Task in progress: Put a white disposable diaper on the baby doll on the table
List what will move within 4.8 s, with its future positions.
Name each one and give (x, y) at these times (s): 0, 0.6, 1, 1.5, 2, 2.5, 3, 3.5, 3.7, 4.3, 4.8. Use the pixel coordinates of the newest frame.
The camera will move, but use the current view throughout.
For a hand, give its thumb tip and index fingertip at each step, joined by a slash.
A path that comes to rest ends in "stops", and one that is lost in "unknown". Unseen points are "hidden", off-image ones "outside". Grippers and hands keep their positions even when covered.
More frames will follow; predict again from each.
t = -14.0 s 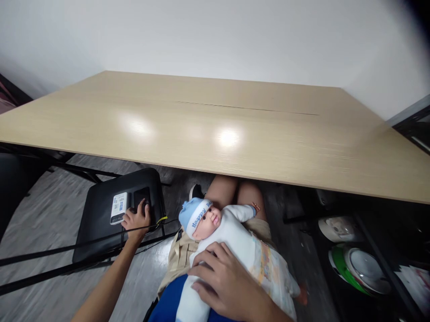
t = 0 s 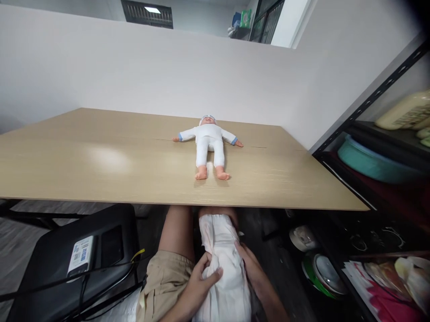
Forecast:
baby doll in white outfit: (209, 139) (209, 139) (209, 139) (209, 139) (209, 139) (209, 139) (209, 134) (207, 128) stops
white disposable diaper: (224, 268) (209, 255) (211, 224) (209, 211) (206, 205) (204, 208) (210, 208) (210, 197) (209, 189) (206, 169) (204, 166)
left hand: (223, 269)/(217, 269) (200, 246)/(200, 238) (206, 217)/(202, 215) (207, 219)/(204, 218) (187, 181)/(204, 175) (208, 175)/(222, 172) (217, 147)/(226, 146) (217, 126)/(223, 121) (215, 124)/(220, 119) (211, 121)/(217, 113) (211, 120)/(216, 113)

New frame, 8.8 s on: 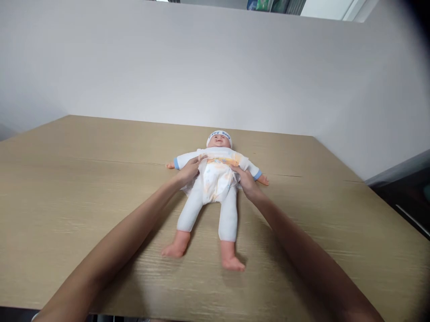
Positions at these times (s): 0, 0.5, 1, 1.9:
baby doll in white outfit: (216, 171) (219, 193) stops
white disposable diaper: (218, 179) (221, 203) stops
left hand: (211, 159)/(213, 163) (214, 198)/(212, 180) unknown
right hand: (230, 166)/(227, 164) (235, 187)/(232, 183) (240, 185)/(235, 182) (243, 184)/(243, 186)

